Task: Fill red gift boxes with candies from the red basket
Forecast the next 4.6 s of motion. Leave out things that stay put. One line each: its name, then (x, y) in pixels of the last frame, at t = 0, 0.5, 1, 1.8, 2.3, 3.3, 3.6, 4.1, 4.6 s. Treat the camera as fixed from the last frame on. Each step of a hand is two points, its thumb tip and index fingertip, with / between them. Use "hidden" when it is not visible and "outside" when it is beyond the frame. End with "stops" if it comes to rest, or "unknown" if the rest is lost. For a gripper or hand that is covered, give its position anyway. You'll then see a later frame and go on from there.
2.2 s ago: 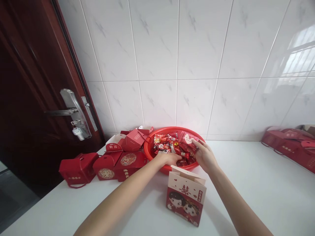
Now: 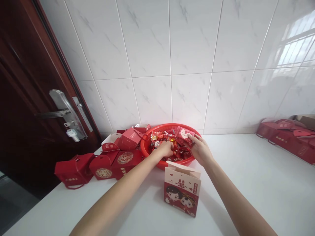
left hand: (171, 157)/(175, 152) (173, 162)/(179, 145) (174, 147)/(174, 148) unknown

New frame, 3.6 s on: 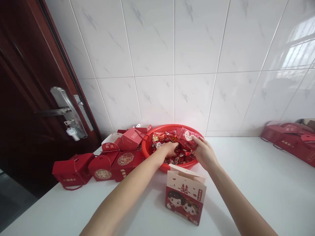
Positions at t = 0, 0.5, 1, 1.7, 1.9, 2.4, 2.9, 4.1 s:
cartoon couple gift box: (185, 196) (185, 196) (185, 196) (185, 196) (185, 196) (185, 196) (188, 197) (191, 198)
bunch of pink and red candy packets: (188, 138) (188, 138) (188, 137) (188, 138) (190, 136) (195, 135) (203, 155) (192, 169)
left hand: (175, 156)/(179, 149) (173, 144)/(176, 147) (178, 152)/(178, 151) (174, 154)/(173, 152) (176, 139)/(172, 138) (174, 142)/(170, 142) (183, 170)/(188, 170) (182, 197)/(187, 161)
right hand: (192, 135)/(190, 135) (192, 135)/(191, 136) (192, 135)/(191, 136) (191, 135)/(189, 135) (193, 132)/(191, 132) (199, 131)/(195, 131) (211, 148)/(209, 152) (195, 163)/(195, 170)

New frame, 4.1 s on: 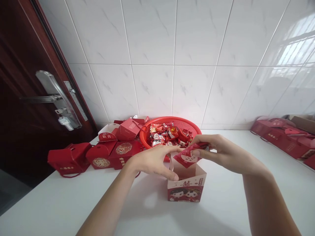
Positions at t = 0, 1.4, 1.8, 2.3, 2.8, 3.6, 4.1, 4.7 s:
cartoon couple gift box: (186, 182) (186, 182) (187, 181) (186, 185) (187, 185) (185, 187) (185, 185) (249, 156)
left hand: (179, 181)/(183, 150) (179, 180)/(188, 156) (186, 177)/(191, 157) (180, 159)/(185, 160) (181, 170)/(183, 167) (184, 163)/(184, 161) (178, 161)/(178, 164) (174, 154)/(177, 149)
right hand: (193, 150)/(192, 156) (192, 148)/(190, 152) (196, 160)/(189, 145) (199, 166)/(189, 162) (199, 162)/(194, 162) (198, 162)/(197, 169) (199, 162)/(193, 159) (264, 148)/(268, 156)

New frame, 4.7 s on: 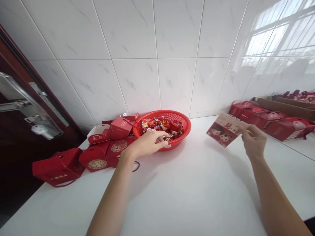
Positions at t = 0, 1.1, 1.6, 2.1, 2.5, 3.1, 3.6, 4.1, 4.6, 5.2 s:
cartoon couple gift box: (225, 130) (256, 143) stops
red gift box with cord handles: (59, 167) (59, 167) (48, 176) (33, 188) (145, 173) (176, 159) (173, 161) (177, 164) (171, 164) (169, 172)
left hand: (168, 142)/(170, 138) (111, 122)/(114, 119) unknown
right hand: (237, 124)/(240, 130) (224, 132)/(224, 134) (170, 179)/(159, 180) (169, 178)/(160, 180) (174, 161)/(169, 157) (181, 152)/(180, 146) (182, 169)/(176, 142) (176, 169)/(176, 148) (189, 154)/(183, 147) (188, 148)/(179, 150)

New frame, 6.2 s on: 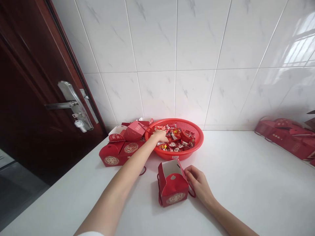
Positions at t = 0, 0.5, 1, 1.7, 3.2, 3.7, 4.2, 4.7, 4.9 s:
bunch of red and white candy packets: hidden hidden hidden hidden (182, 135) (183, 131) (185, 129) stops
red and gold wrapped candy: (164, 147) (164, 147) (164, 147) (164, 147) (164, 147) (164, 147) (164, 147) (175, 137) (183, 145)
left hand: (167, 143)/(165, 139) (168, 144)/(165, 139) (163, 141)/(166, 139) (168, 140)/(167, 137) (181, 137)/(180, 130) (171, 130)/(171, 123) (166, 145)/(166, 141) (174, 133)/(171, 138) (168, 140)/(171, 139)
right hand: (184, 169)/(185, 177) (184, 169)/(185, 178) (184, 171)/(185, 177) (184, 172)/(184, 178) (186, 136)/(189, 131) (185, 128)/(186, 129) (186, 128)/(189, 128) stops

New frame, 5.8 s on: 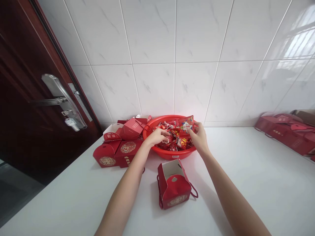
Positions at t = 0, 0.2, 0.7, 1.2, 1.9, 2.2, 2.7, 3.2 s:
bunch of red and white candy packets: (186, 126) (186, 126) (184, 137) stops
left hand: (167, 142)/(171, 137) (169, 138)/(171, 132) (172, 131)/(171, 127) (172, 129)/(171, 130) (168, 149)/(172, 145) (170, 149)/(174, 145) (168, 145)/(172, 144) (170, 146)/(174, 145)
right hand: (188, 129)/(190, 125) (187, 129)/(189, 125) (185, 129)/(186, 125) (177, 132)/(178, 132) (181, 132)/(184, 130) stops

